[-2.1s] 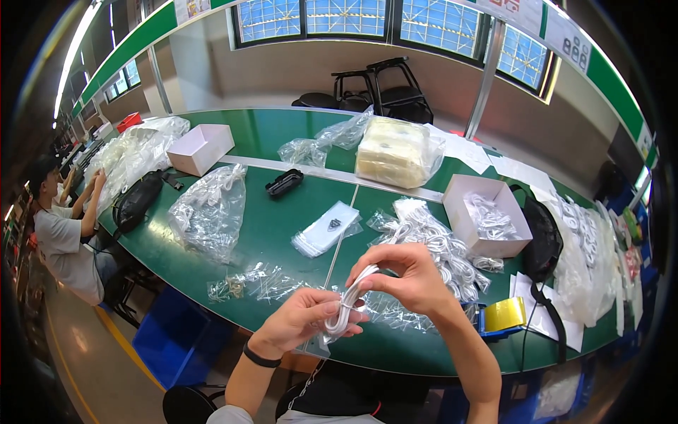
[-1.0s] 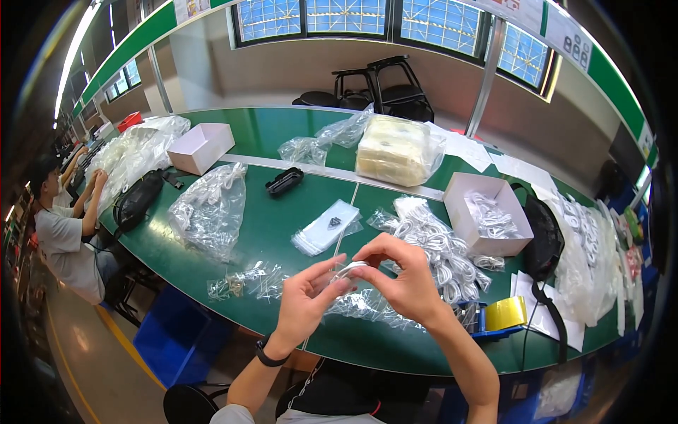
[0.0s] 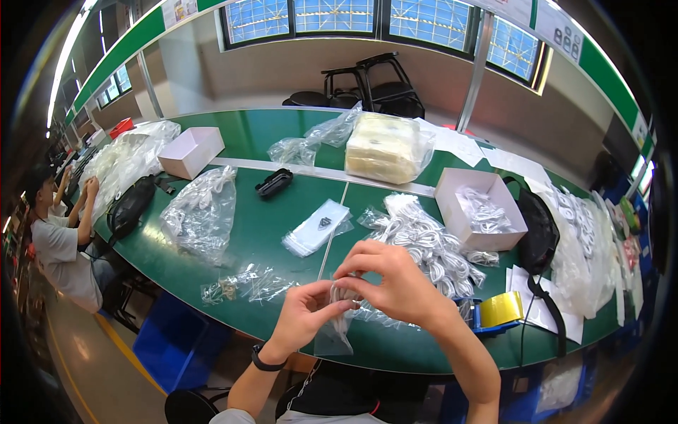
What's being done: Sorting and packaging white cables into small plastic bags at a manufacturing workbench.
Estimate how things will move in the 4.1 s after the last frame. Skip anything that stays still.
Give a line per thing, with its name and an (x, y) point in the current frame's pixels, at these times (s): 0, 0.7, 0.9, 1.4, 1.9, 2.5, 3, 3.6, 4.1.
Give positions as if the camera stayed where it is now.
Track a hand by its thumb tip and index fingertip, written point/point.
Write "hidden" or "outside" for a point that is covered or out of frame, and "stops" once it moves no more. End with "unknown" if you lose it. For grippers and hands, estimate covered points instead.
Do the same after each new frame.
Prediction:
coiled white cable: (340, 310) (343, 282) (341, 280) (354, 280) (355, 298) (363, 268) (365, 285) (358, 306) hidden
small clear plastic bag: (334, 323) (341, 288) (341, 277) (354, 276) (356, 288) (363, 262) (365, 278) (358, 304) (376, 337)
left hand: (347, 302)/(352, 288) (357, 295)/(354, 266) (353, 292)/(353, 270) (351, 281)/(354, 268) (357, 278)/(350, 279) (351, 237)/(358, 225) (350, 251)/(358, 247) (350, 292)/(355, 282) (369, 327)/(371, 320)
right hand: (345, 282)/(344, 274) (358, 266)/(362, 262) (362, 262)/(367, 261) (372, 255)/(377, 255) (367, 276)/(363, 270) (374, 246)/(373, 246) (381, 247)/(386, 237) (365, 290)/(364, 275) (385, 321)/(388, 316)

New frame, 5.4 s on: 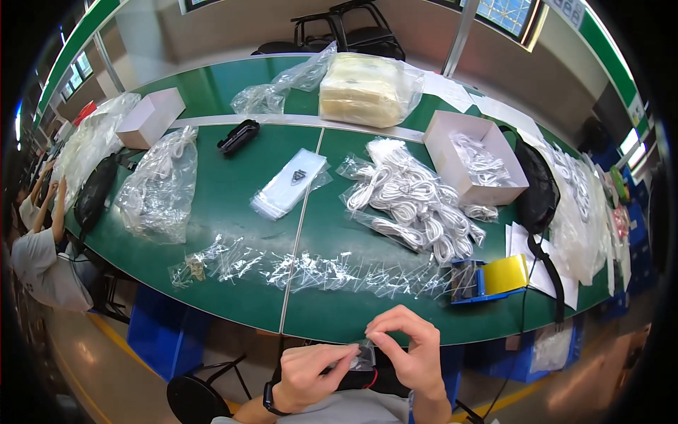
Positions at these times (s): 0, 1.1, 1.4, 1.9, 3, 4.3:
coiled white cable: (360, 358) (328, 347) (332, 350) (359, 315) (376, 381) hidden
small clear plastic bag: (361, 355) (334, 344) (338, 348) (364, 312) (377, 377) hidden
left hand: (349, 351)/(350, 346) (319, 337)/(317, 337) (323, 339)/(320, 339) (347, 297)/(345, 293) (340, 367)/(361, 372) (357, 252)/(365, 233)
right hand: (372, 336)/(373, 333) (370, 278)/(369, 273) (366, 294)/(363, 280) (367, 314)/(366, 296) (405, 363)/(400, 365) (456, 179)/(468, 166)

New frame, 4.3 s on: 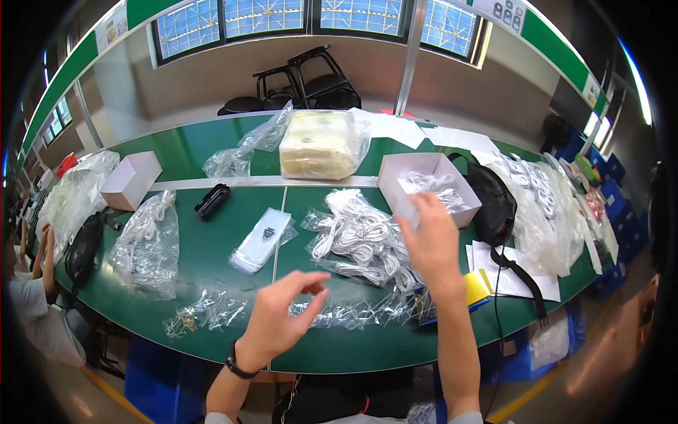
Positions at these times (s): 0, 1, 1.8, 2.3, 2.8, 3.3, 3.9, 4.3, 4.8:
white cable in clear bag: hidden hidden (316, 244) (310, 250) (315, 264) (356, 269) (353, 295) (353, 294) (333, 291)
left hand: (319, 294)/(323, 277) (325, 229)/(316, 223) (306, 220)/(309, 212) (302, 225)/(305, 218) (309, 236)/(308, 226) (338, 259)/(345, 249) (347, 272)/(354, 269) stops
right hand: (401, 217)/(410, 203) (351, 213)/(361, 211) (323, 206)/(325, 202) (315, 219)/(312, 208) (320, 232)/(322, 223) (412, 232)/(404, 234) (442, 284)/(441, 279) (406, 312)/(407, 307) (398, 315)/(400, 308)

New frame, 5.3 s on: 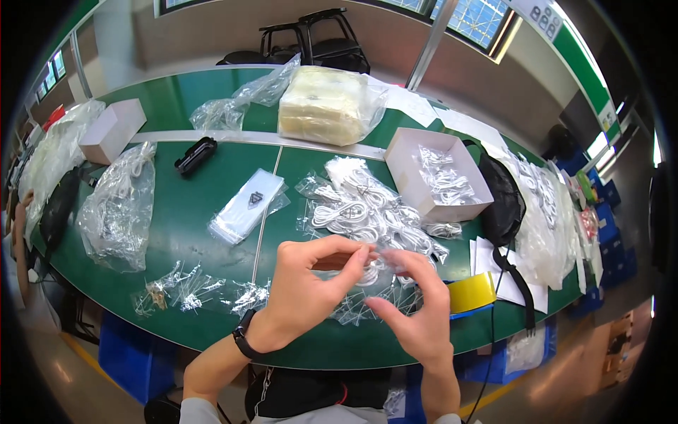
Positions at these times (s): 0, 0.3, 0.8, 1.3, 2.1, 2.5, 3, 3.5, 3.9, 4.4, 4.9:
white cable in clear bag: (370, 273) (384, 275) (380, 282) (374, 295) (387, 306) (392, 303) (417, 249) hidden hidden hidden hidden
white cable in clear bag: hidden hidden hidden hidden hidden hidden hidden hidden (352, 248) (356, 280) (360, 255)
left hand: (363, 254)/(371, 248) (372, 267)/(378, 250) (365, 262)/(373, 252) (360, 266)/(370, 252) (362, 306)/(376, 300) (377, 295)/(387, 281) (362, 253)/(366, 244) (309, 201)/(311, 190) (312, 200)/(309, 189) (356, 248)/(366, 252) (366, 255)/(363, 239)
right hand: (387, 286)/(398, 259) (402, 265)/(399, 260) (408, 266)/(406, 262) (406, 274)/(405, 268) (402, 306)/(405, 298) (400, 293)/(414, 290) (446, 222)/(444, 222) (342, 236)/(350, 226) (343, 235)/(343, 230) (379, 241)/(368, 235) (394, 211)/(380, 214)

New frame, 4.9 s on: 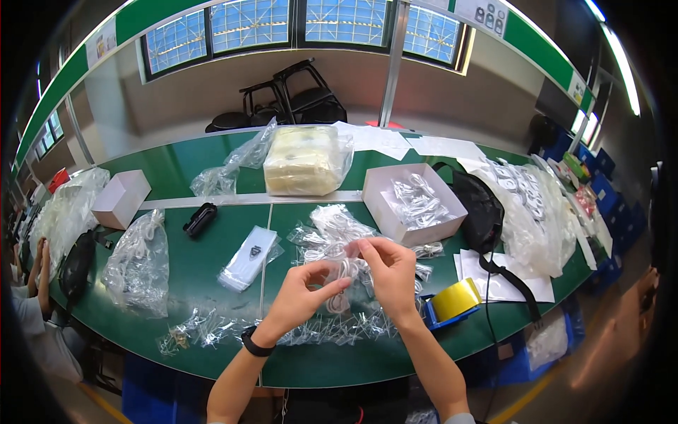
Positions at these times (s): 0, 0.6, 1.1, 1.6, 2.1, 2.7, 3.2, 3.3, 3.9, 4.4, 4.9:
white cable in clear bag: (341, 284) (333, 289) (335, 292) (339, 293) (344, 293) (323, 292) (322, 292) (322, 292) (334, 288) (343, 296) (368, 350)
left hand: (346, 283)/(345, 271) (321, 262)/(328, 256) (330, 273)/(331, 264) (337, 287)/(339, 277) (329, 282)/(333, 278) (311, 269)/(316, 270) (313, 267)/(317, 267) (313, 267)/(317, 266) (322, 272)/(326, 266) (341, 281)/(343, 272) (349, 322)/(366, 311)
right hand: (360, 243)/(352, 248) (353, 257)/(355, 247) (343, 274)/(336, 258) (351, 282)/(350, 273) (382, 246)/(371, 246) (379, 311)/(379, 307) (365, 316)/(366, 307) (365, 319)/(366, 308) (343, 295)/(347, 277) (363, 279)/(361, 274) (395, 313)/(386, 307)

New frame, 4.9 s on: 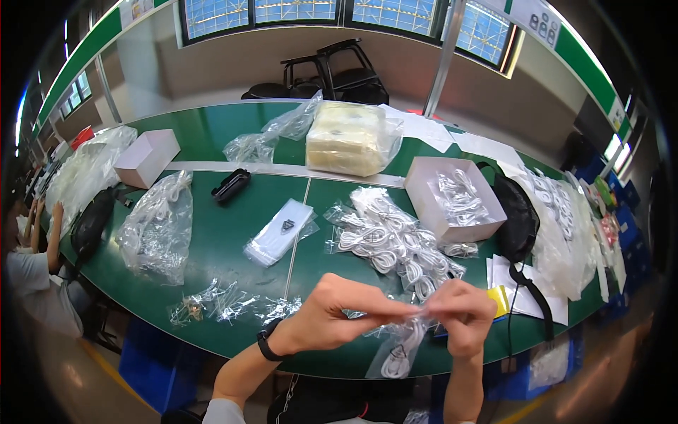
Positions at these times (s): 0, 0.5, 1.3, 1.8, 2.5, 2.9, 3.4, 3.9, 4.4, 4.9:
white cable in clear bag: (400, 348) (406, 308) (468, 176) hidden hidden hidden hidden hidden hidden hidden
white cable in clear bag: hidden hidden hidden hidden (363, 264) (366, 263) (368, 273) (370, 269) (372, 273) (383, 282)
left hand: (387, 316)/(407, 307) (388, 311)/(395, 299) (338, 234)/(339, 223) (339, 229)/(333, 221) (342, 229)/(348, 224) (358, 245)/(358, 237) (364, 249)/(364, 254) (367, 250)/(371, 251) (368, 259)/(371, 249) (374, 270)/(379, 262)
right hand: (432, 311)/(428, 305) (419, 307)/(423, 291) (466, 179)/(472, 167) (355, 240)/(354, 232) (350, 248)/(351, 231) (369, 244)/(363, 228) (377, 254)/(379, 242) (386, 244)/(387, 235) (381, 254)/(381, 245) (395, 260)/(400, 256)

